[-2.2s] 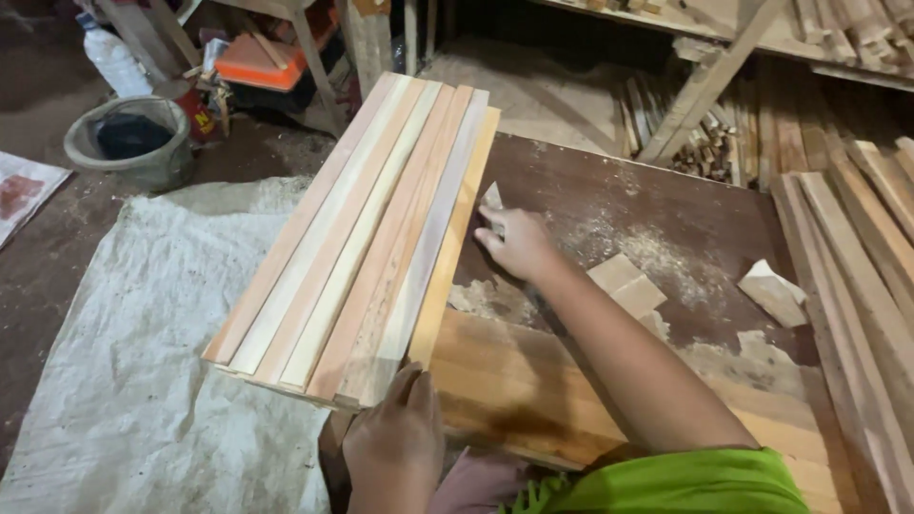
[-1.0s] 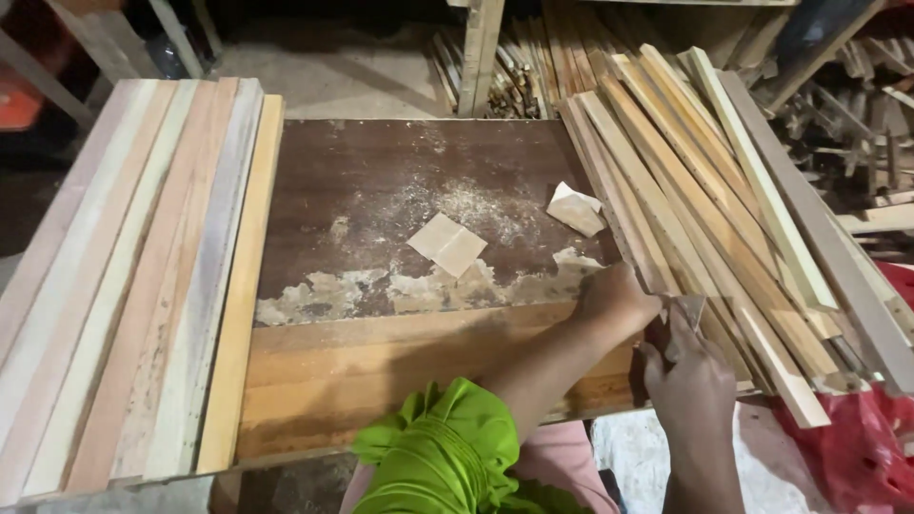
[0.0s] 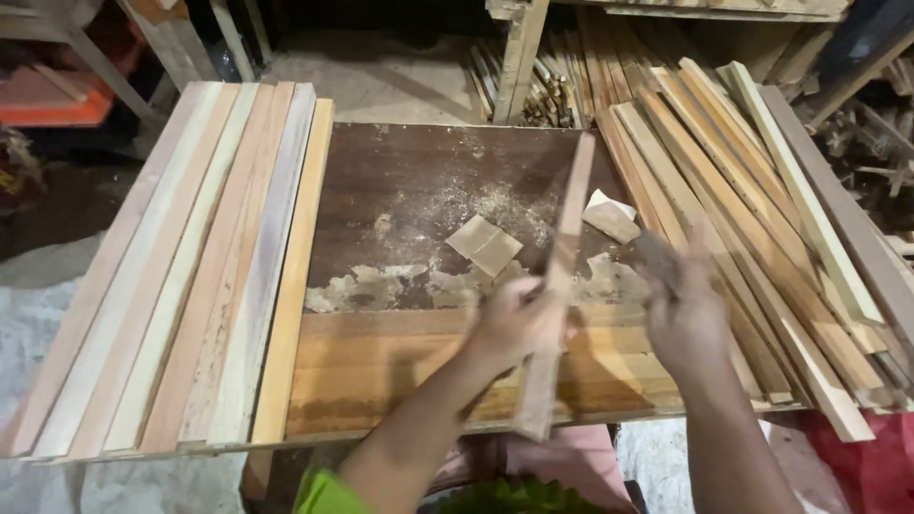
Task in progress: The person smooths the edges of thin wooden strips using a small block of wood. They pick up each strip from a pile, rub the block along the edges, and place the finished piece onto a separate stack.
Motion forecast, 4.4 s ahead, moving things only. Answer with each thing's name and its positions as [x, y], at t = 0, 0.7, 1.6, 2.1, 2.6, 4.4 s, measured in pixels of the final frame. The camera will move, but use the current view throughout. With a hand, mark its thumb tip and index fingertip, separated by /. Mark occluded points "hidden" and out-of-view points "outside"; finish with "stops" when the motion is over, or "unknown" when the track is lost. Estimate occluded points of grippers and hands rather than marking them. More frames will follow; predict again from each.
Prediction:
small hand-held sanding piece: [657, 260] [522, 218] [487, 259] [458, 288] [433, 299] [456, 298]
pinkish-brown wooden strip: [558, 283] [400, 335] [410, 313] [411, 319] [402, 323] [431, 331]
left hand: [560, 293]/[562, 297] [416, 324]/[426, 299] [400, 331]/[407, 317] [398, 334]/[405, 321] [393, 335]/[399, 320] [435, 361]/[423, 344]
right hand: [655, 289]/[711, 212] [544, 250]/[522, 224] [534, 308]/[503, 259] [505, 310]/[470, 280] [483, 323]/[441, 297] [480, 315]/[452, 299]

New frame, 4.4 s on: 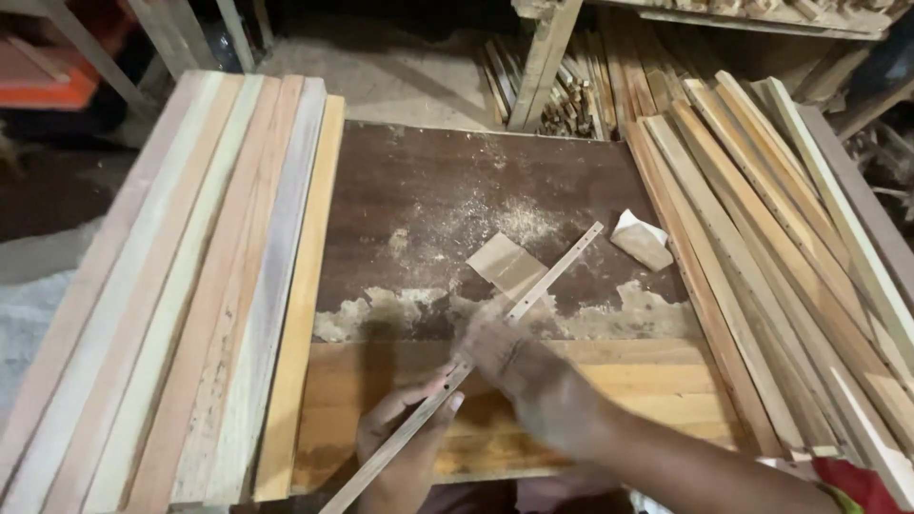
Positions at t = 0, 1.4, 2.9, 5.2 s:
small hand-held sanding piece: [478, 326] [472, 320] [558, 240] [542, 231]
pinkish-brown wooden strip: [460, 374] [440, 378] [462, 385] [411, 394]
left hand: [458, 400]/[445, 381] [439, 397]/[441, 379] [466, 412]/[459, 375] [430, 384]/[435, 368]
right hand: [503, 344]/[474, 328] [520, 348]/[484, 336] [574, 272]/[542, 249] [555, 265]/[540, 247]

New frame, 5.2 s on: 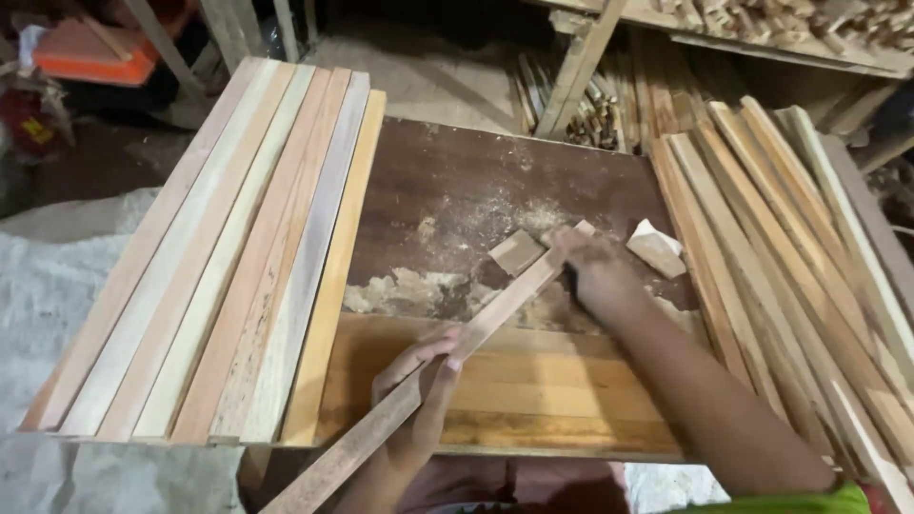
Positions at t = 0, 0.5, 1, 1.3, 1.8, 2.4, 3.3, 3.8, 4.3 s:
small hand-held sanding piece: [560, 240] [598, 300] [566, 385] [571, 324] [564, 254] [460, 332] [582, 212] [559, 229] [517, 287]
pinkish-brown wooden strip: [436, 368] [275, 301] [426, 195] [517, 288] [477, 380] [441, 356] [452, 345] [458, 342] [480, 342]
left hand: [454, 360]/[459, 348] [461, 330]/[440, 307] [513, 335]/[509, 348] [503, 358]/[511, 361] [457, 390]/[467, 361] [445, 358]/[448, 334] [439, 357]/[441, 336] [443, 357]/[446, 334] [472, 379]/[463, 360]
right hand: [570, 273]/[556, 255] [599, 314]/[591, 295] [552, 378]/[539, 384] [584, 333]/[571, 320] [580, 280]/[555, 245] [479, 370]/[454, 343] [611, 251]/[573, 212] [565, 244]/[540, 258] [520, 288]/[500, 301]

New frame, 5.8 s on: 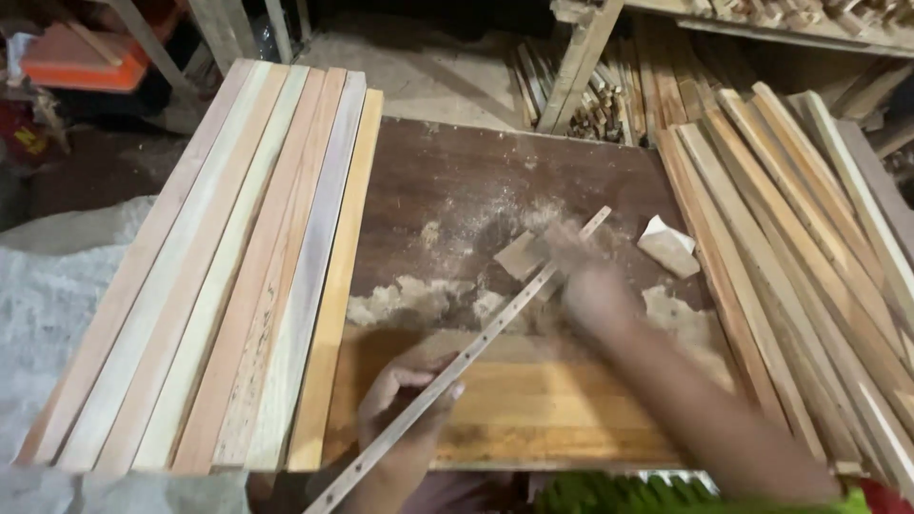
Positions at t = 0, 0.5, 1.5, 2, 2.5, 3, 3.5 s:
small hand-held sanding piece: [554, 238] [596, 217] [604, 237] [574, 257] [515, 272] [460, 333] [460, 321]
pinkish-brown wooden strip: [460, 364] [454, 380] [436, 377] [440, 371] [452, 357] stops
left hand: [457, 392]/[434, 393] [460, 400]/[440, 396] [434, 396]/[432, 393] [429, 388]/[438, 384] [434, 382]/[434, 375] stops
right hand: [580, 281]/[544, 254] [620, 251]/[582, 220] [625, 268]/[602, 231] [594, 301]/[573, 273] [533, 299]/[515, 287] [487, 363]/[466, 341] [512, 360]/[459, 331]

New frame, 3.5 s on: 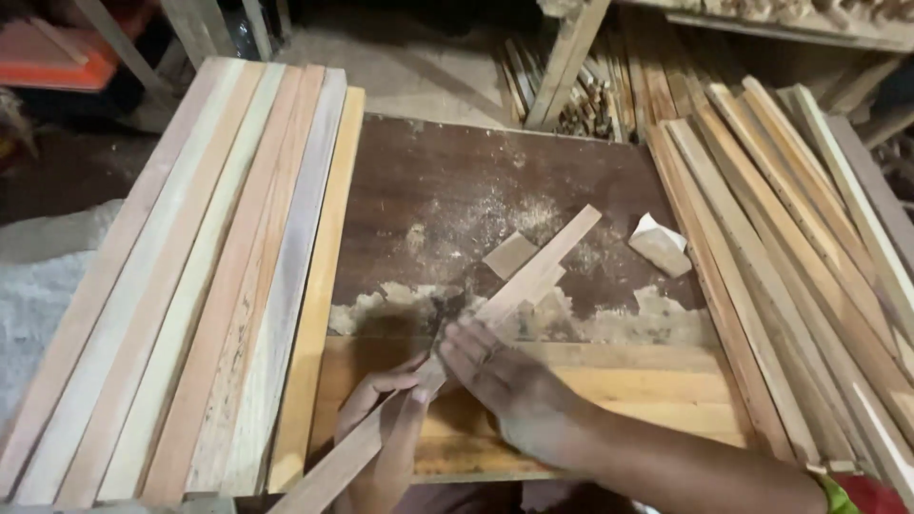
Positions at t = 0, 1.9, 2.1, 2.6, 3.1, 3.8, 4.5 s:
small hand-held sanding piece: [451, 328] [520, 294] [604, 219] [598, 219] [453, 357] [519, 270] [430, 215]
pinkish-brown wooden strip: [436, 368] [477, 393] [466, 395] [461, 394] [434, 391] [440, 369] [377, 331]
left hand: [425, 394]/[422, 386] [464, 437]/[462, 414] [461, 430]/[459, 408] [454, 452]/[458, 426] [424, 418]/[428, 377] [435, 420]/[439, 376] [365, 434]/[336, 381]
right hand: [506, 368]/[450, 340] [562, 313]/[525, 296] [633, 268]/[593, 220] [622, 249]/[587, 215] [516, 388]/[462, 359] [546, 292]/[518, 270] [399, 192]/[401, 201]

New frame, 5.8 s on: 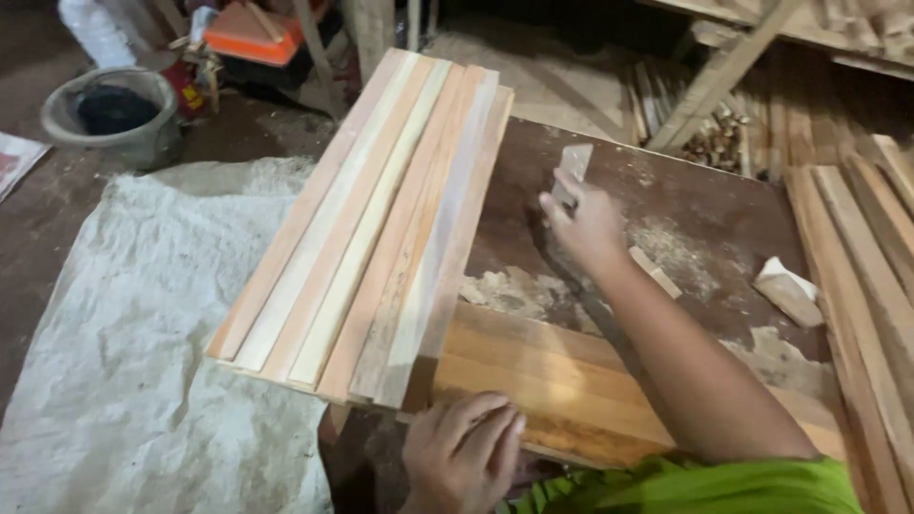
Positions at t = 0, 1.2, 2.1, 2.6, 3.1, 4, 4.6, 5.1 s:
small hand-held sanding piece: [573, 168] outside [807, 315] [686, 263] [630, 309] [605, 298] [590, 314] [614, 300]
orange-tan wooden strip: [843, 328] [840, 315] [680, 379] [579, 342] [570, 361] [564, 350] [564, 351] [557, 361]
left hand: [519, 415]/[515, 410] [854, 402]/[827, 396] [699, 394]/[689, 394] [619, 369]/[615, 317] [582, 364]/[574, 344] [550, 358]/[547, 339] [560, 357]/[550, 338] [558, 364]/[552, 342]
right hand: [546, 197]/[556, 173] [839, 463]/[896, 440] [816, 348]/[806, 279] [717, 308]/[685, 251] [642, 372]/[630, 307] [630, 319]/[625, 301] [609, 375]/[605, 322] [641, 322]/[610, 308]

